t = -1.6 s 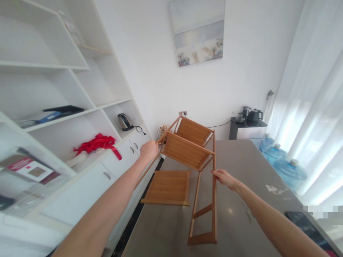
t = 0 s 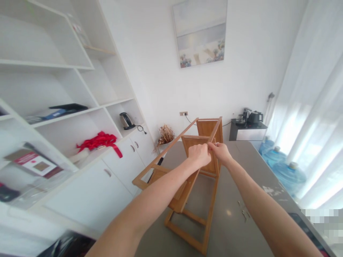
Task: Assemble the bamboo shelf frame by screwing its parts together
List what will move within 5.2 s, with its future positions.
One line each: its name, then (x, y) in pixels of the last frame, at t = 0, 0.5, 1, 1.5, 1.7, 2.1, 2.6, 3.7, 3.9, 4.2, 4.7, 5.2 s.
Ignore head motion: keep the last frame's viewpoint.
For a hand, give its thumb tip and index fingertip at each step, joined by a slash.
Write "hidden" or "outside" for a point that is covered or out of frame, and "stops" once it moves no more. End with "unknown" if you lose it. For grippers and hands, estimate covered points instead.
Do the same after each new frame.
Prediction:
bamboo shelf frame: (193, 171) (193, 169) (206, 176) (211, 175) (209, 174) (205, 176) (205, 178) (206, 179) (208, 180) (210, 181) (209, 178) (213, 175)
left hand: (208, 153)/(206, 151) (179, 142)/(176, 142) (186, 160)/(183, 163) (186, 151)/(188, 147) (188, 150)/(191, 149) (186, 151)/(188, 151) (185, 148)/(188, 150) (191, 147)/(192, 148) (192, 148)/(192, 148) (192, 148)/(192, 149) (192, 147)/(192, 146) (213, 144)/(213, 139)
right hand: (209, 144)/(209, 149) (212, 152)/(211, 153) (227, 151)/(228, 154) (218, 146)/(218, 146) (194, 154)/(196, 150) (181, 160)/(183, 159) (182, 161)/(183, 160) (241, 159)/(241, 161) (251, 193)/(248, 193) unknown

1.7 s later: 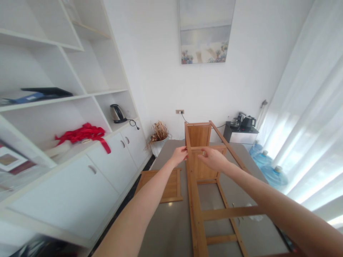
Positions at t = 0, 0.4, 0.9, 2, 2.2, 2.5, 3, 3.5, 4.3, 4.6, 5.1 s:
small metal screw: hidden hidden hidden hidden hidden hidden hidden (244, 145) (233, 144) (232, 144) (231, 147)
left hand: (190, 152)/(193, 150) (188, 152)/(190, 153) (187, 149)/(190, 151) (194, 148)/(193, 149) (194, 149)/(194, 149) (195, 149)/(194, 150) (194, 148)/(194, 148) (217, 147)/(217, 141) (229, 150)/(227, 149) stops
right hand: (199, 156)/(201, 152) (185, 162)/(186, 161) (186, 164)/(186, 162) (243, 163)/(243, 165) (249, 197)/(246, 197) unknown

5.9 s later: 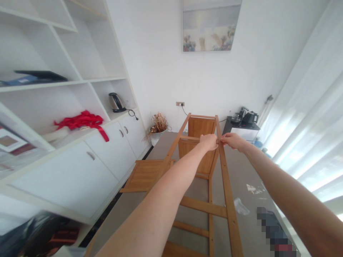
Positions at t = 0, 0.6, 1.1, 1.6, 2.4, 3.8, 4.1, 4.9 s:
left hand: (218, 145)/(216, 145) (218, 145)/(216, 146) (217, 145)/(216, 146) (218, 145)/(217, 145) (216, 144)/(217, 144) (211, 147)/(211, 147) (212, 146)/(211, 146) (215, 147)/(215, 147)

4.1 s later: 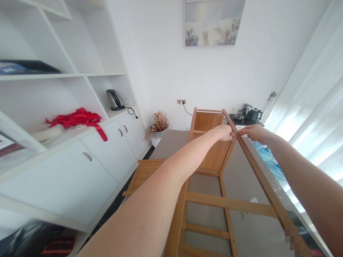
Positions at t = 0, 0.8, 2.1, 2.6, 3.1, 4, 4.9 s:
bamboo shelf frame: (212, 170) (215, 174) (219, 173) (217, 173) (214, 172) (205, 166) (205, 165)
small metal screw: (237, 133) (241, 134) (244, 135) (244, 135) hidden hidden hidden
small metal screw: hidden hidden hidden hidden (246, 127) (188, 125) (187, 127)
left hand: (232, 139)/(230, 139) (237, 139)/(235, 140) (241, 140)/(238, 142) (238, 140)/(239, 139) (195, 128)/(195, 129) (186, 131)/(185, 131) (186, 131)/(187, 130)
right hand: (237, 132)/(238, 134) (239, 133)/(244, 136) (259, 212)/(258, 216) (253, 209)/(253, 213) (249, 128)/(246, 129) (189, 126)/(190, 128) (187, 127)/(190, 129)

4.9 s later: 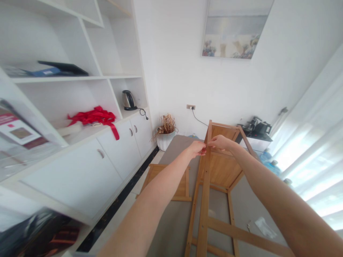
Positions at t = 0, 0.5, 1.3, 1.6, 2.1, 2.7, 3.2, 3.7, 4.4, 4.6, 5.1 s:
left hand: (207, 149)/(208, 148) (206, 153)/(209, 150) (207, 154)/(209, 154) (208, 154)/(210, 155) (209, 154)/(210, 155) (207, 154)/(210, 155) (207, 153)/(209, 154) (211, 149)/(209, 152) (213, 146)/(213, 152) stops
right hand: (209, 146)/(212, 148) (208, 147)/(215, 147) (208, 146)/(215, 148) (208, 147)/(215, 149) (209, 147)/(209, 149) (209, 147)/(210, 150) (211, 149)/(212, 151) (210, 149)/(211, 152) (215, 147)/(210, 149) (218, 148)/(213, 147) (220, 148)/(216, 144)

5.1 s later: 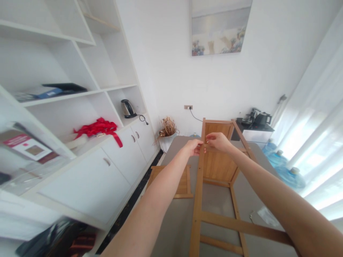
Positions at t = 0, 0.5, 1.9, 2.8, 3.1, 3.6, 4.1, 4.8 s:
metal hex key: (205, 148) hidden (200, 144) (199, 142) (199, 140) hidden hidden (197, 137)
left hand: (203, 144)/(204, 146) (203, 144)/(205, 146) (201, 145)/(204, 147) (200, 144)/(202, 145) (200, 144)/(202, 144) (205, 146)/(200, 152) (204, 149)/(201, 151) (196, 139)/(199, 139)
right hand: (209, 142)/(206, 139) (213, 139)/(211, 140) (202, 140)/(201, 142) (202, 142)/(201, 143) (200, 142)/(201, 143) (202, 143)/(201, 144) (200, 142)/(201, 143) (203, 141)/(204, 145)

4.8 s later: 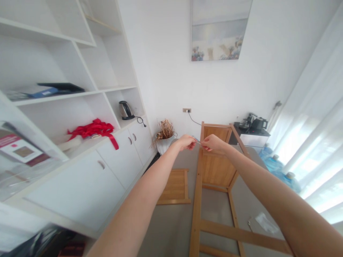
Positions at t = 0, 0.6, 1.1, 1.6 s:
left hand: (196, 143)/(198, 143) (201, 140)/(202, 141) (203, 153)/(206, 152) (203, 152)/(205, 152)

